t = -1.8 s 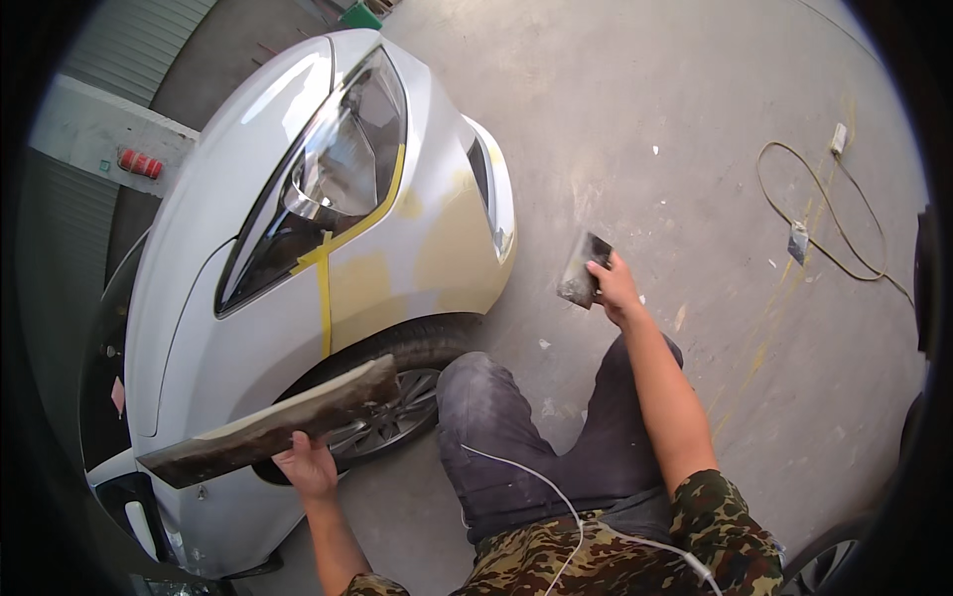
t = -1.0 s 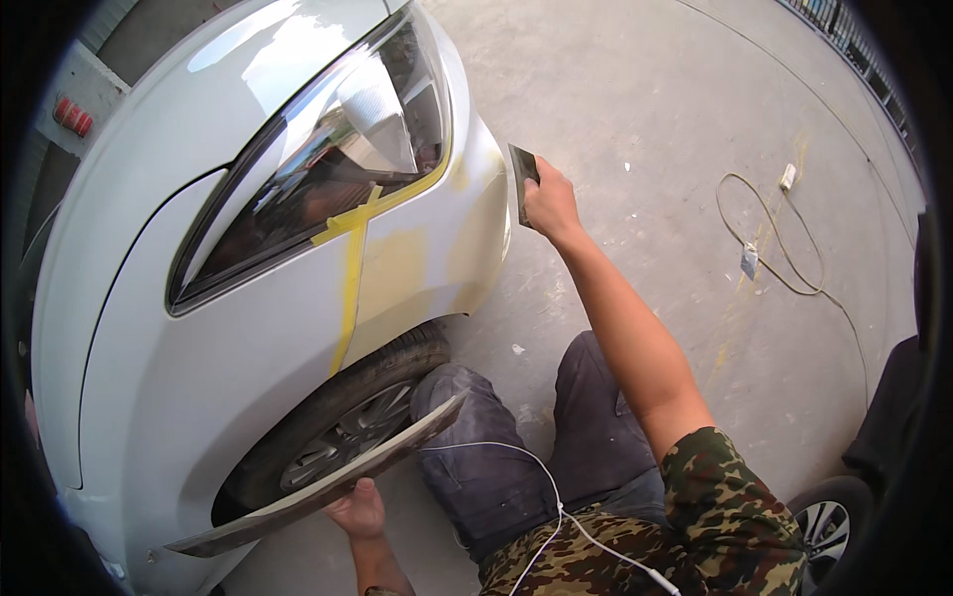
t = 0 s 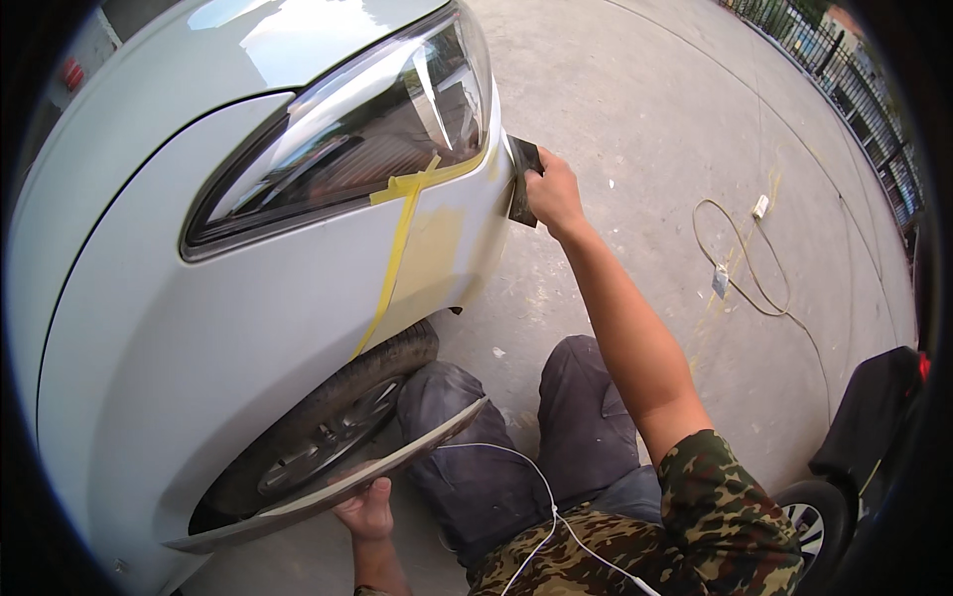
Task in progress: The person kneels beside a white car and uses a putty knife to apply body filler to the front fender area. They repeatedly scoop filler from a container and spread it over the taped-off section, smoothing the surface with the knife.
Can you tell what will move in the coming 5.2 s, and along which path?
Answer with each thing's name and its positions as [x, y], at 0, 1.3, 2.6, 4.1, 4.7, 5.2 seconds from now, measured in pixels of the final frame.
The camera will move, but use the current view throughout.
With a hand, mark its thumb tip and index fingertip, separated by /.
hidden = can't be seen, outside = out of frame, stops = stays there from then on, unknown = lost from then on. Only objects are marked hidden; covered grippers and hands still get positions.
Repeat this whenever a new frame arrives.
long metal filler blade: [343, 490] [391, 466] [360, 503] [352, 509] [373, 493] [361, 490]
small dark putty knife: [523, 180] [593, 413] [517, 187] [502, 184] [541, 346] [490, 273]
left hand: [381, 487]/[350, 462] [409, 483]/[399, 454] [392, 515]/[347, 474] [384, 525]/[349, 485] [385, 509]/[358, 472] [365, 511]/[329, 460]
right hand: [533, 174]/[520, 151] [592, 427]/[577, 410] [522, 192]/[518, 177] [513, 194]/[504, 183] [555, 346]/[542, 338] [493, 273]/[488, 265]

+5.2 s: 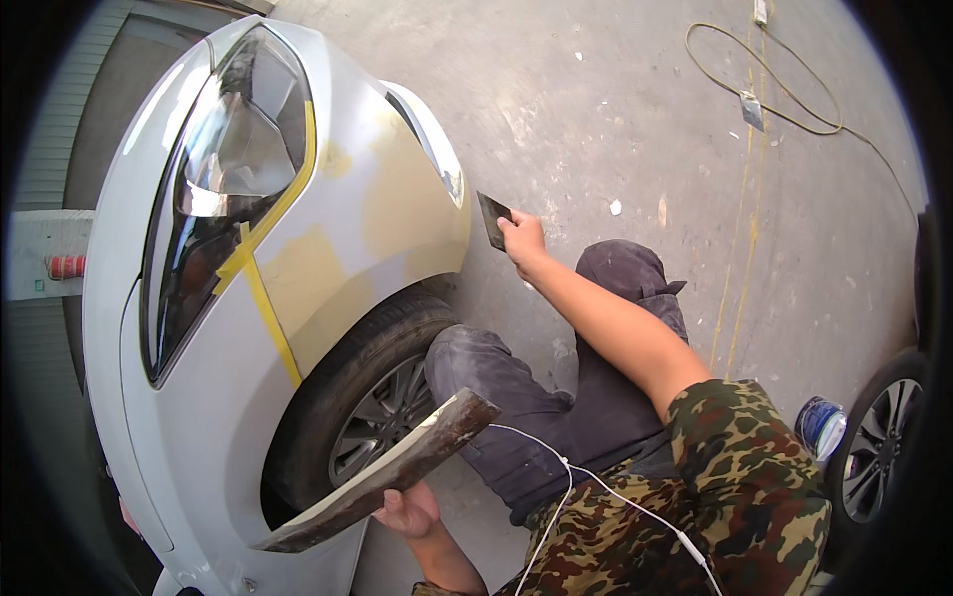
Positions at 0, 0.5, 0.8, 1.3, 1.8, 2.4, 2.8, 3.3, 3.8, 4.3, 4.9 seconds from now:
long metal filler blade: [387, 480] [394, 466] [399, 460] [410, 449] [339, 491] [345, 512] [359, 505] [381, 488] [376, 481] [397, 473] [398, 461]
small dark putty knife: [494, 221] [480, 207] [476, 210] [469, 253] [515, 341] [601, 308] [596, 309] [562, 358] [595, 294] [542, 307] [523, 342]
right hand: [497, 220]/[490, 213] [482, 215]/[478, 199] [484, 225]/[478, 208] [484, 262]/[472, 248] [552, 331]/[526, 321] [611, 295]/[603, 289] [612, 289]/[597, 283] [566, 341]/[578, 333] [612, 269]/[614, 277] [560, 284]/[545, 283] [523, 319]/[542, 332]

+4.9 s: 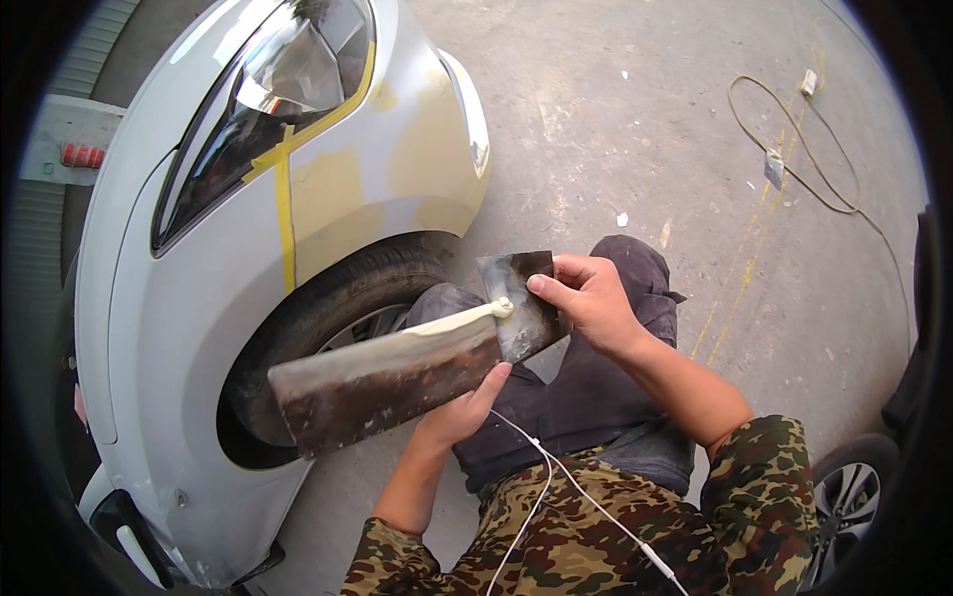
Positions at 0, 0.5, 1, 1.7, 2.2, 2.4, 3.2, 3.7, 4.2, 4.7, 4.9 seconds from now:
long metal filler blade: [390, 381] [403, 364] [318, 473] [380, 402] [373, 391] stops
small dark putty knife: [524, 304] [488, 295] [616, 226] [591, 221] [554, 220] [526, 227] [481, 194] [533, 212] [523, 210] [485, 212] [468, 193]
left hand: [503, 368]/[501, 343] [508, 349]/[504, 332] [370, 452]/[362, 452] [416, 426]/[414, 421] [411, 436]/[412, 439] [412, 445]/[418, 456] [446, 347]/[445, 349] [452, 339]/[452, 344] [452, 327]/[453, 335] [448, 329]/[449, 338] [440, 338]/[441, 346]
right hand: [531, 281]/[544, 299] [521, 265]/[528, 279] [639, 214]/[629, 205] [609, 213]/[602, 202] [568, 216]/[565, 207] [538, 227]/[534, 220] [488, 229]/[492, 194] [540, 228]/[543, 210] [543, 219]/[536, 204] [489, 237]/[493, 212] [467, 227]/[470, 196]

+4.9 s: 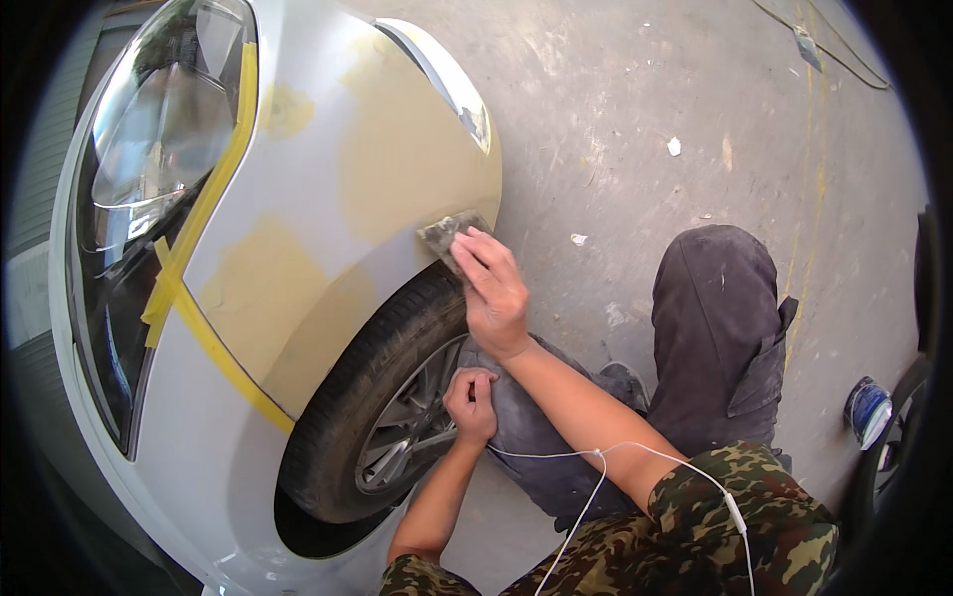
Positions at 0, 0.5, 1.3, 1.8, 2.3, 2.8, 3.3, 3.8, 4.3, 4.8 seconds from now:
small dark putty knife: [454, 238] [455, 238] [489, 216] [500, 209] [479, 210] [482, 208] [479, 227] [487, 213] [604, 93] [799, 138]
left hand: [484, 372]/[489, 377] [477, 375]/[481, 379] [476, 374]/[480, 380] [471, 374]/[473, 380] [468, 373]/[472, 379] [466, 373]/[470, 378] [465, 375]/[469, 380] [473, 352]/[477, 358] [514, 293]/[514, 295] [616, 169]/[606, 181]
right hand: [469, 271]/[456, 247] [463, 269]/[446, 243] [494, 254]/[489, 224] [510, 242]/[502, 216] [484, 242]/[474, 212] [497, 239]/[486, 213] [486, 257]/[476, 230] [493, 243]/[486, 218] [617, 97]/[612, 87] [811, 134]/[805, 128]

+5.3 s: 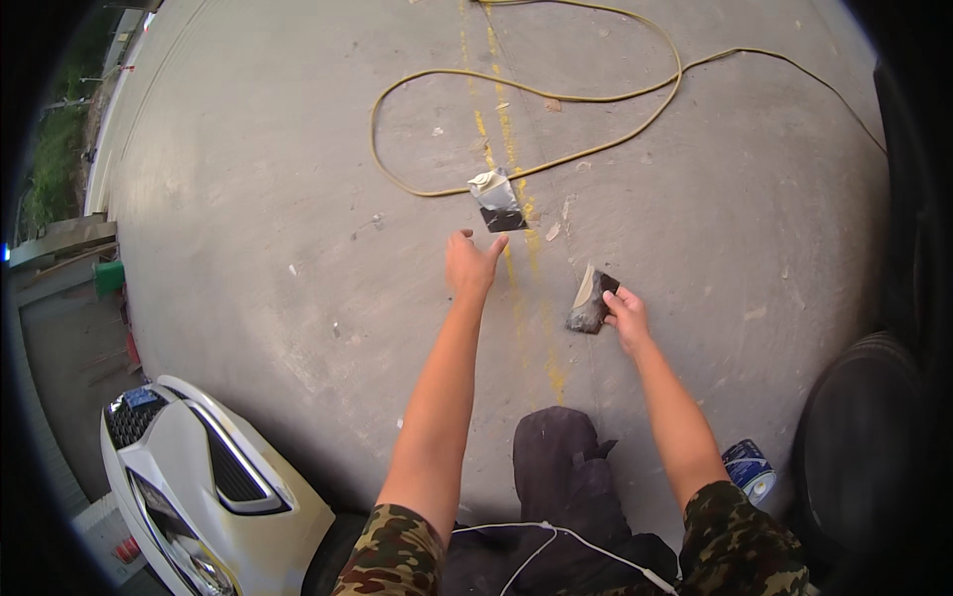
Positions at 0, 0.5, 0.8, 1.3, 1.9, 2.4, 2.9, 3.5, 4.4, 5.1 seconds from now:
small dark putty knife: [593, 301] [591, 297] [548, 357] outside [374, 546] [335, 551] [340, 550] [341, 546] [333, 568] [319, 572]
filler-coated putty knife with black grip: [497, 200] [484, 204] [426, 363] outside outside outside stops
left hand: [503, 241]/[466, 237] [494, 220]/[477, 218] [428, 393]/[428, 376] outside outside outside stops
right hand: [605, 295]/[600, 289] [606, 289]/[599, 282] [566, 363]/[560, 353] outside [373, 545]/[362, 536] [347, 556]/[334, 552] [353, 555]/[339, 551] [353, 551]/[342, 548] [347, 574]/[332, 574] [331, 576]/[315, 577]

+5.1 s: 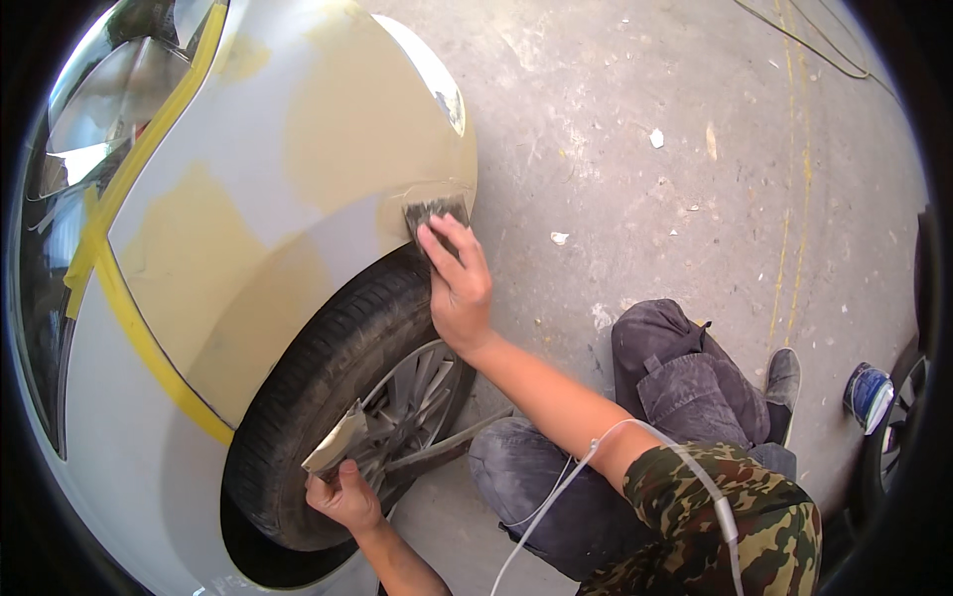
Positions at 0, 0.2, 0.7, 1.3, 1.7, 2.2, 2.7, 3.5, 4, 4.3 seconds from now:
small dark putty knife: [436, 222] [441, 215] [410, 210] [420, 225] [418, 230] [444, 198] [441, 204] [444, 243] [447, 243] [470, 188]
right hand: [441, 254]/[423, 227] [445, 258]/[429, 231] [426, 257]/[402, 231] [424, 267]/[401, 241] [419, 270]/[397, 248] [450, 241]/[436, 212] [445, 243]/[431, 214] [450, 275]/[437, 251] [455, 274]/[444, 250] [481, 229]/[476, 201]

